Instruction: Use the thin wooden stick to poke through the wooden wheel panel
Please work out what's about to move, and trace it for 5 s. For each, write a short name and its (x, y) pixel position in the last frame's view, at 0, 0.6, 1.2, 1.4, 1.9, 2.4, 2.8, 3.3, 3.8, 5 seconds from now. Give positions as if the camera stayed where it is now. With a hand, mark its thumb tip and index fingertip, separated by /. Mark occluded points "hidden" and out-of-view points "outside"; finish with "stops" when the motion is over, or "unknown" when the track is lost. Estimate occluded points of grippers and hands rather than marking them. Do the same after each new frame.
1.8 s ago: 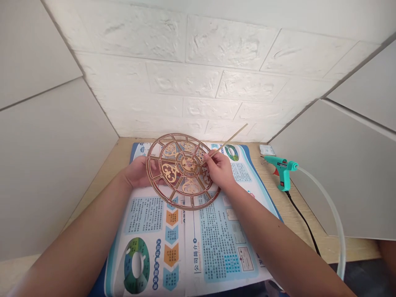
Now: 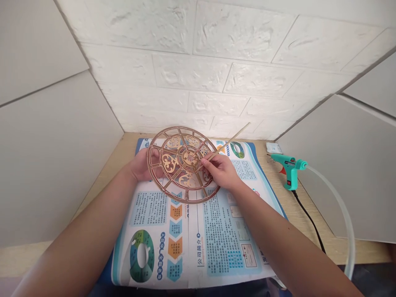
thin wooden stick: (225, 144) (218, 149) (217, 166) (216, 169) (209, 175) (207, 163) (206, 164) (206, 166) (211, 173) (198, 186)
left hand: (161, 157)/(177, 160) (159, 157)/(171, 159) (161, 159)/(174, 165) (162, 159)/(181, 163) (161, 162)/(177, 166) (160, 161)/(176, 169) (160, 160)/(174, 166) (161, 161)/(179, 165) stops
right hand: (200, 159)/(201, 168) (195, 162)/(200, 173) (181, 177)/(179, 178) (179, 180)/(176, 182) (173, 185)/(172, 188) (179, 176)/(179, 179) (177, 178)/(178, 182) (176, 179)/(175, 181) (175, 183)/(175, 185) (168, 195)/(163, 197)

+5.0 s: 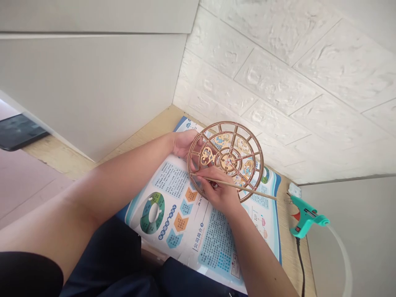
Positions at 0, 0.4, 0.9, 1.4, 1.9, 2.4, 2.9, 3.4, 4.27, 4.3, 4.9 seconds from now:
round wooden lattice wheel panel: (225, 162) (226, 163) (219, 163) (220, 163) (219, 164) (222, 163) (222, 163) (222, 163) (228, 157) (228, 157) (239, 162)
thin wooden stick: (234, 186) (231, 185) (240, 176) (236, 177) (236, 175) (234, 179) (242, 176) (243, 176) (251, 170) (252, 170) (256, 182)
left hand: (202, 147)/(215, 158) (201, 147)/(214, 160) (201, 146)/(215, 158) (202, 147)/(214, 160) (201, 147)/(213, 160) (204, 148)/(217, 159) (206, 147)/(217, 159) (205, 148)/(217, 159) (212, 124)/(224, 146) (212, 123)/(224, 146) (203, 141)/(226, 135)
right hand: (200, 178)/(195, 177) (199, 177)/(194, 178) (207, 175)/(201, 175) (204, 176)/(198, 174) (206, 175)/(200, 174) (204, 176)/(198, 175) (209, 174)/(204, 175) (209, 175)/(203, 175) (234, 168)/(223, 170) (234, 168)/(222, 170) (235, 166)/(224, 157)

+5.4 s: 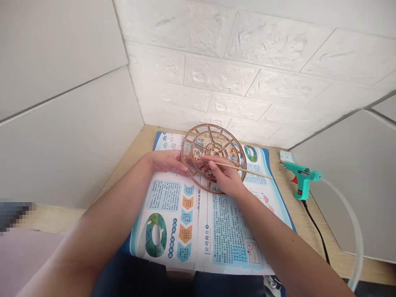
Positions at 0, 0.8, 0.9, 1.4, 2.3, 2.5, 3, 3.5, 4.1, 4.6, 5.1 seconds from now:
round wooden lattice wheel panel: (213, 158) (212, 160) (212, 160) (212, 159) (216, 161) (215, 161) (218, 167) (224, 168) (221, 163) stops
thin wooden stick: (235, 167) (226, 164) (226, 164) (222, 165) (231, 154) (228, 155) (228, 158) (241, 154) (229, 156) (224, 159) (220, 160)
left hand: (188, 172)/(202, 166) (187, 172)/(196, 169) (188, 172)/(196, 169) (187, 172)/(196, 170) (190, 154)/(196, 163) (190, 164)/(196, 164) (190, 144)/(196, 152) (188, 169)/(202, 156) (192, 158)/(199, 154) (192, 159)/(199, 155) (191, 161)/(198, 157)
right hand: (209, 162)/(199, 159) (201, 171)/(195, 177) (201, 173)/(195, 177) (196, 174)/(193, 177) (215, 164)/(213, 170) (213, 165)/(213, 170) (217, 160)/(217, 164) (226, 151)/(224, 156) (206, 166)/(204, 172) (198, 171)/(197, 176) (195, 173)/(198, 180)

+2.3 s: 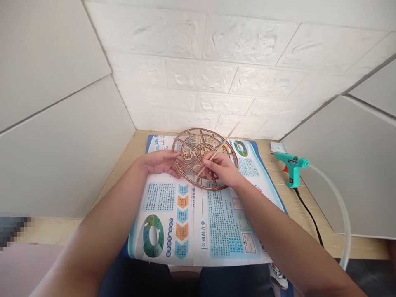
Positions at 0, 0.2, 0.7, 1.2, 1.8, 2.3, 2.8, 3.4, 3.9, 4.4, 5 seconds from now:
round wooden lattice wheel panel: (205, 158) (205, 158) (208, 163) (214, 164) (211, 159) (211, 159) (211, 158) (211, 158) (210, 160) (209, 161) (209, 163)
thin wooden stick: (218, 149) (216, 151) (216, 153) (228, 149) (216, 151) (213, 155) (209, 156) (209, 157) (217, 149) (213, 153) (212, 159)
left hand: (181, 154)/(188, 161) (182, 164)/(187, 162) (179, 144)/(187, 151) (179, 169)/(193, 154) (183, 157)/(191, 152) (183, 158)/(191, 154) (183, 161)/(191, 156) (182, 161)/(191, 156) stops
right hand: (202, 160)/(203, 167) (201, 162)/(204, 167) (205, 157)/(207, 160) (212, 147)/(212, 153) (195, 163)/(195, 169) (189, 169)/(189, 174) (186, 171)/(190, 178) (185, 172)/(189, 179) (198, 159)/(201, 166) (193, 164)/(197, 173) (189, 170)/(189, 177)

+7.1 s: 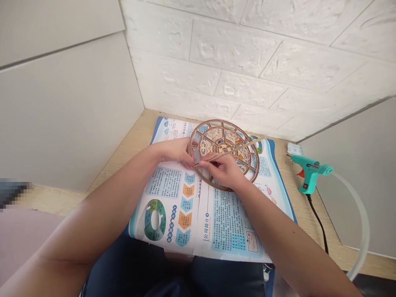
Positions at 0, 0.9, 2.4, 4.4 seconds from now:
thin wooden stick: (230, 151) (229, 148) (237, 144) (235, 147)
left hand: (198, 168)/(203, 158) (196, 164)/(201, 161) (197, 162)/(203, 157) (198, 155)/(204, 144)
right hand: (200, 162)/(197, 166) (200, 159)/(202, 172) (210, 149)/(207, 156) (218, 144)/(206, 158)

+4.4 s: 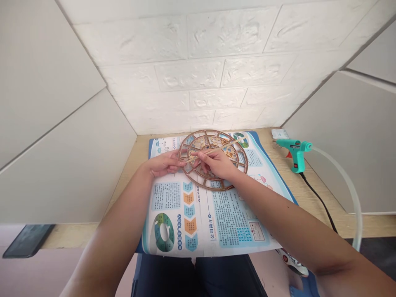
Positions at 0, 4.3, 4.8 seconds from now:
round wooden lattice wheel panel: (213, 159) (225, 164) (229, 159)
thin wooden stick: (213, 150) (230, 137) (239, 133)
right hand: (198, 152)/(194, 165) (213, 139)/(208, 154) (223, 133)/(210, 145)

